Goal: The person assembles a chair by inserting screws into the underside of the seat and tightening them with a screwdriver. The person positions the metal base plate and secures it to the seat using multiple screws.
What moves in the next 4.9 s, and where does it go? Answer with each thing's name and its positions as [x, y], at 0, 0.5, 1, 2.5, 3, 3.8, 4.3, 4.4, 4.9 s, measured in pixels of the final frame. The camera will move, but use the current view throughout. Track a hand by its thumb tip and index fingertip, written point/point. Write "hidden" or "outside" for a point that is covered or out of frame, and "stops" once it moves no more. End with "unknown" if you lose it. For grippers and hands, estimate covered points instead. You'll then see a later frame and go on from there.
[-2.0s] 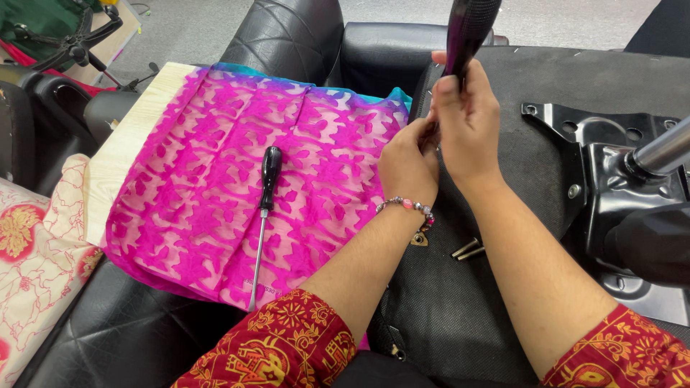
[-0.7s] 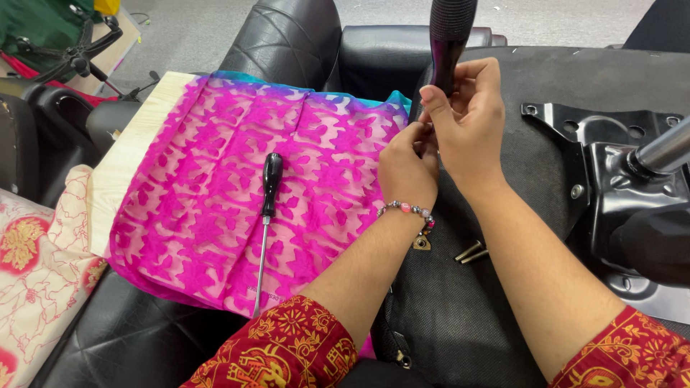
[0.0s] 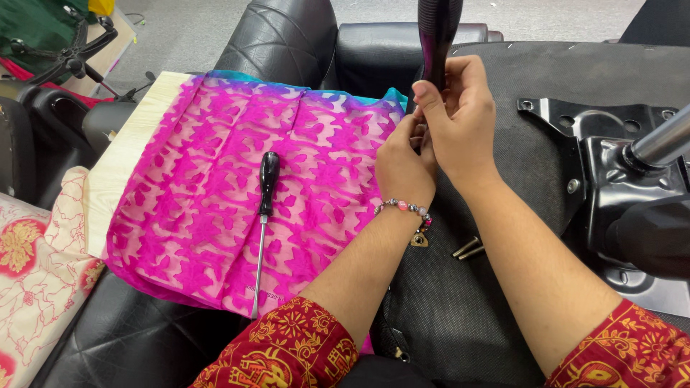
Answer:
large screwdriver with ribbed black handle: [434, 54] [431, 53] [429, 52] [425, 62] [427, 73] [426, 67] [420, 68] [429, 66] [483, 65]
left hand: [432, 128]/[426, 117] [428, 125]/[425, 123] [424, 122]/[423, 122] [420, 123]/[419, 119] [425, 132]/[421, 132] [423, 130]/[417, 126] [426, 146]/[418, 130] [429, 147]/[418, 129] [432, 150]/[423, 146]
right hand: [418, 80]/[435, 74] [429, 73]/[416, 76] [418, 75]/[420, 74] [431, 73]/[414, 80] [424, 83]/[423, 81] [419, 84]/[427, 84] [404, 91]/[430, 89] [408, 92]/[439, 90] [446, 85]/[469, 64]

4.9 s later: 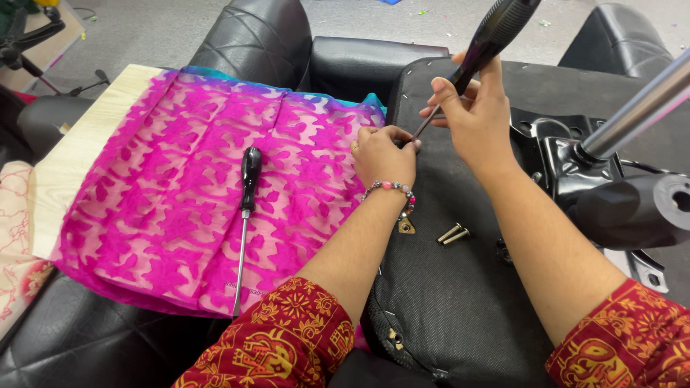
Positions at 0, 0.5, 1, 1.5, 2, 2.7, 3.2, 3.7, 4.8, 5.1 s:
large screwdriver with ribbed black handle: [470, 65] [424, 57] [442, 60] [451, 58] [453, 58] [421, 64] [419, 51] [443, 50] [424, 55] [414, 58]
right hand: [438, 80]/[456, 64] [420, 81]/[419, 64] [415, 80]/[436, 58] [417, 83]/[418, 77] [418, 61]/[434, 88] [382, 84]/[381, 83] [387, 76]/[415, 98] [409, 48]/[418, 84] [416, 68]/[404, 75] [397, 68]/[399, 74]

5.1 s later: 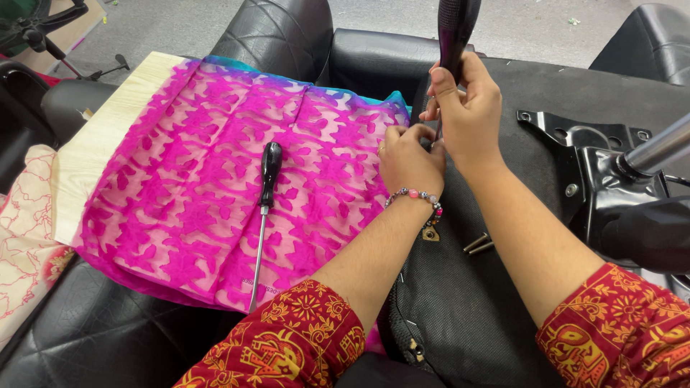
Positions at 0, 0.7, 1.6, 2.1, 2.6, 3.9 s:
large screwdriver with ribbed black handle: [451, 58] [462, 53] [445, 61] [478, 80] [511, 158] [457, 172]
left hand: [443, 145]/[432, 142] [442, 129]/[438, 132] [439, 140]/[443, 122] [445, 148]/[436, 142] [438, 147]/[431, 146] [437, 139]/[412, 124]
right hand: [432, 68]/[433, 74] [451, 76]/[449, 33] [420, 85]/[447, 68] [443, 87]/[456, 102] [485, 136]/[497, 135] [465, 171]/[455, 151]

